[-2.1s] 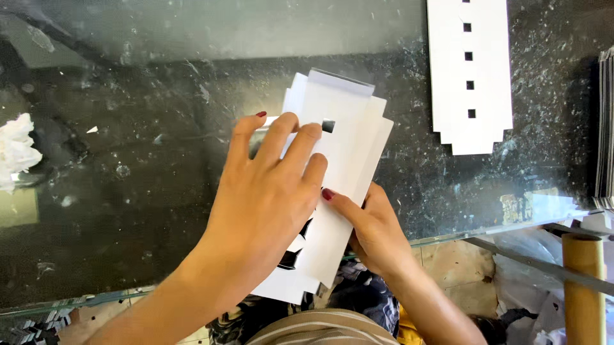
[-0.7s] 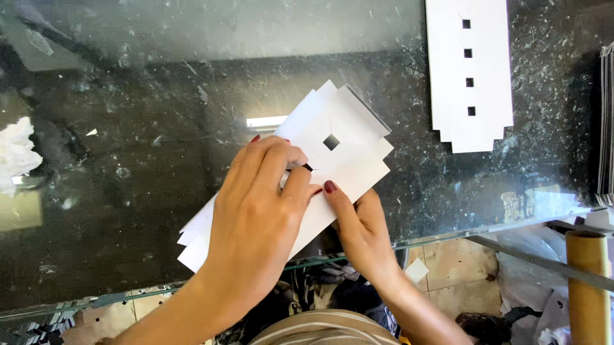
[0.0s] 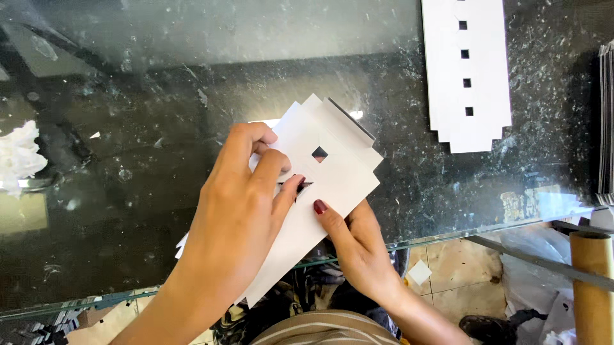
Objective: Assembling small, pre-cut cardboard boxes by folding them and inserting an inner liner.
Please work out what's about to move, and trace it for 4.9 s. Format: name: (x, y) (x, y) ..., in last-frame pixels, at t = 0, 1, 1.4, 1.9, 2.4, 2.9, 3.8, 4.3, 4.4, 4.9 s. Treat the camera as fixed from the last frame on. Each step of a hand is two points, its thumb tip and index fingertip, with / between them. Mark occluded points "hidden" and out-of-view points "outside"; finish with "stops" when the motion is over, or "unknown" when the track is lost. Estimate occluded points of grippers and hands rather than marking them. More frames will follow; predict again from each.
white die-cut cardboard liner with opened tabs: (286, 203) (294, 208) (302, 213) (306, 208) (296, 211) (262, 210) (278, 223) (283, 225) (284, 224) (288, 235)
left hand: (294, 177)/(281, 173) (283, 179)/(300, 154) (296, 158)/(296, 162) (287, 175)/(302, 166) (315, 179)/(299, 161) (308, 192)/(316, 189) (280, 173)/(265, 170) (271, 165)/(293, 150) (290, 169)/(300, 159) (278, 168)/(295, 162)
right hand: (321, 204)/(311, 175) (328, 200)/(309, 172) (326, 175)/(314, 166) (324, 169)/(315, 165) (339, 174)/(330, 176) (325, 198)/(329, 215) (312, 225)/(299, 186) (323, 218)/(305, 171) (327, 214)/(313, 176) (329, 211)/(319, 191)

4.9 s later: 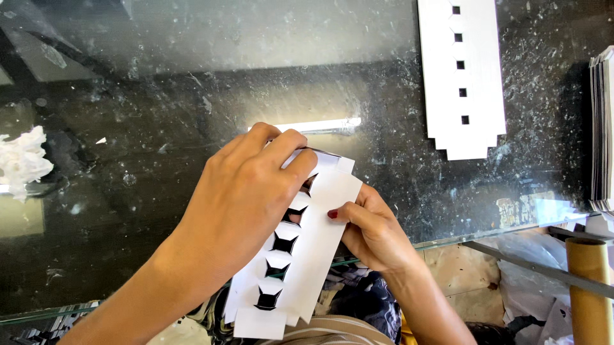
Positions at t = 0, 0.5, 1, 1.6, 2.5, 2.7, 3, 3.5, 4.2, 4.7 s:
white die-cut cardboard liner with opened tabs: (290, 240) (291, 249) (291, 241) (430, 171) outside outside outside stops
left hand: (281, 174)/(297, 168) (278, 167)/(293, 177) (298, 172)/(298, 149) (259, 168)/(257, 110) (212, 189)/(208, 160) (215, 191)/(212, 163) (217, 188)/(216, 159) (220, 189)/(220, 163) (223, 195)/(224, 166) (225, 201)/(224, 172)
right hand: (329, 215)/(319, 197) (327, 222)/(313, 197) (327, 224)/(309, 198) (473, 188)/(476, 154) outside outside (596, 144)/outside (602, 120)/outside (418, 114)/(505, 62) (422, 117)/(471, 91)

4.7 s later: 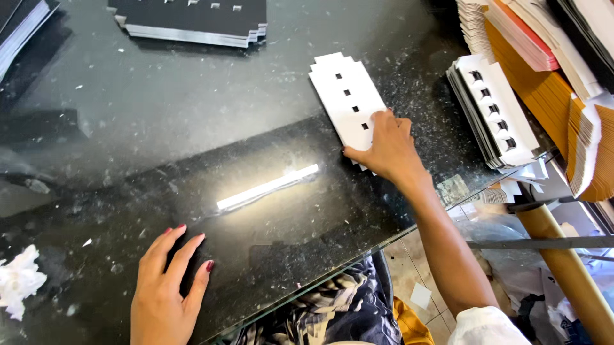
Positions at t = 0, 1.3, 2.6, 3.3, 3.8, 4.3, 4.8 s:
white die-cut cardboard liner with square holes: (354, 109) (356, 110) (316, 280) (260, 201) (262, 215) (272, 234) (271, 249)
left hand: (206, 264)/(199, 239) (291, 242)/(281, 192) outside/(240, 332) (199, 219)/(188, 187) (212, 199)/(210, 198) (205, 224)/(221, 215) (325, 250)/(271, 200)
right hand: (343, 152)/(370, 125) (357, 67)/(360, 54) (368, 250)/(360, 187) (315, 181)/(313, 170) (291, 179)/(276, 167) (294, 183)/(289, 183) (309, 237)/(297, 204)

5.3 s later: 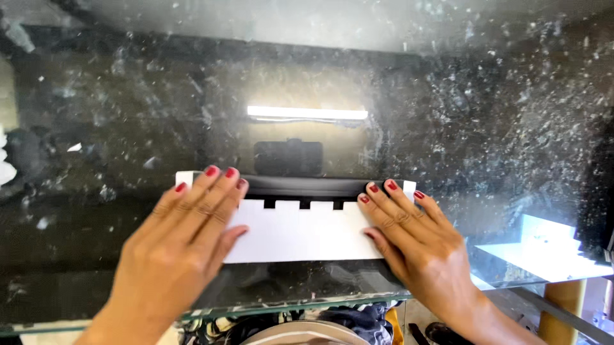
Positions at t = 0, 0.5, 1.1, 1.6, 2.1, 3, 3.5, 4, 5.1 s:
white die-cut cardboard liner with square holes: (301, 217) (304, 208) (306, 212) (305, 214) (303, 218) (307, 213) (300, 199) (343, 186) (296, 189)
left hand: (247, 228)/(245, 186) (219, 165)/(263, 146) (257, 164)/(255, 176) (250, 188)/(265, 164) (354, 224)/(320, 153) (256, 206)/(239, 157) (171, 286)/(138, 235) (290, 220)/(281, 195) (266, 195)/(257, 174)
right hand: (369, 230)/(364, 202) (357, 176)/(352, 165) (338, 159)/(342, 168) (368, 202)/(351, 177) (372, 208)/(355, 178) (373, 192)/(367, 172) (320, 183)/(325, 189) (336, 247)/(366, 193) (393, 231)/(388, 189)

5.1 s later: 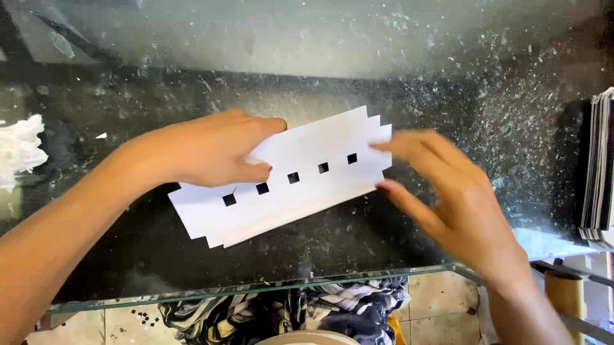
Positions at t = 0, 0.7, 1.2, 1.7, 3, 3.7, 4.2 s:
white die-cut cardboard liner with square holes: (291, 177) (298, 192) (301, 200) (297, 206) (301, 204) (302, 213) (292, 213)
left hand: (265, 174)/(256, 158) (254, 166)/(261, 156) (267, 176)/(264, 188) (391, 269)/(353, 175) (234, 162)/(232, 175) (273, 226)/(273, 179) (340, 255)/(334, 172)
right hand: (376, 192)/(368, 156) (347, 163)/(344, 143) (364, 189)/(358, 182) (377, 221)/(358, 193) (339, 167)/(337, 160) (375, 217)/(346, 194) (371, 219)/(344, 196)

